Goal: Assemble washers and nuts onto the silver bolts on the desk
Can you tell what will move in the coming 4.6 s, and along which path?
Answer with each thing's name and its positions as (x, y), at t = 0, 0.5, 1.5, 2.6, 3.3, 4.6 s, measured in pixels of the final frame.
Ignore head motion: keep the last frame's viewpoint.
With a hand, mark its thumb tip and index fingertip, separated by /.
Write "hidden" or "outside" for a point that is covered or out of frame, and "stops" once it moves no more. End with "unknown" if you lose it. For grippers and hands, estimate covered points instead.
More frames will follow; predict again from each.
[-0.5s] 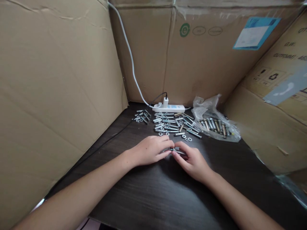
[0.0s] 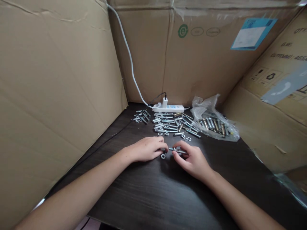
silver spring washer: (164, 151) (165, 150) (168, 148) (172, 149) (175, 149) hidden
silver hex nut: (163, 157) (163, 157) (163, 157) hidden (163, 156) (173, 149)
left hand: (163, 153)/(168, 153) (165, 145)/(166, 147) (167, 148)/(168, 149) (170, 153)/(177, 152) (162, 159)/(164, 158) (172, 152)/(170, 149)

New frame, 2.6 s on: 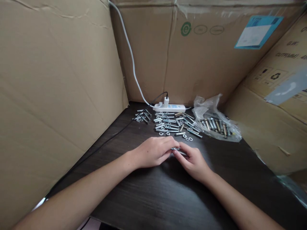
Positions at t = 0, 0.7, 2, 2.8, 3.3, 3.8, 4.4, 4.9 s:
silver hex nut: hidden (164, 156) (174, 149) stops
left hand: (171, 153)/(178, 152) (163, 159)/(165, 158) (174, 152)/(172, 149) (173, 154)/(173, 147) (172, 154)/(174, 148) (172, 152)/(172, 151) (172, 152)/(173, 150) (170, 151)/(175, 149)

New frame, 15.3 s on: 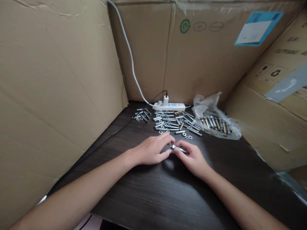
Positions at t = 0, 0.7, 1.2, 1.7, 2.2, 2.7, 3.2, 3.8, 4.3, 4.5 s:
right hand: (174, 150)/(174, 152) (174, 150)/(173, 153) (174, 150)/(174, 153) (174, 150)/(173, 152) (174, 150)/(173, 153) (173, 151)/(173, 153) (174, 151)/(174, 153) (174, 151)/(174, 154) (175, 151)/(177, 157) (176, 150)/(178, 157)

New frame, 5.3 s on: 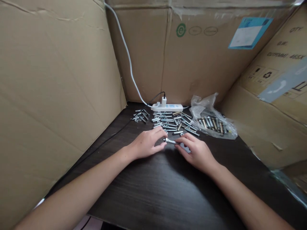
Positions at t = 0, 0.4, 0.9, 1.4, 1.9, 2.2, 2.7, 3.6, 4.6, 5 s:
silver bolt with sleeve: (170, 141) (219, 128) (227, 126) stops
left hand: (165, 143)/(167, 140) (162, 141)/(164, 138) (161, 141)/(164, 139) (161, 141)/(164, 139) (161, 142)/(164, 140) (161, 141)/(164, 140) (154, 135)/(158, 132) (156, 137)/(160, 132) (158, 138)/(161, 134) (159, 139)/(162, 137)
right hand: (178, 147)/(175, 144) (214, 127)/(215, 128) (227, 129)/(228, 131) (226, 129)/(227, 131) (223, 134)/(227, 127) (223, 134)/(227, 128) (223, 129)/(224, 123) (197, 134)/(194, 131) (196, 138)/(193, 136) (195, 136)/(192, 135)

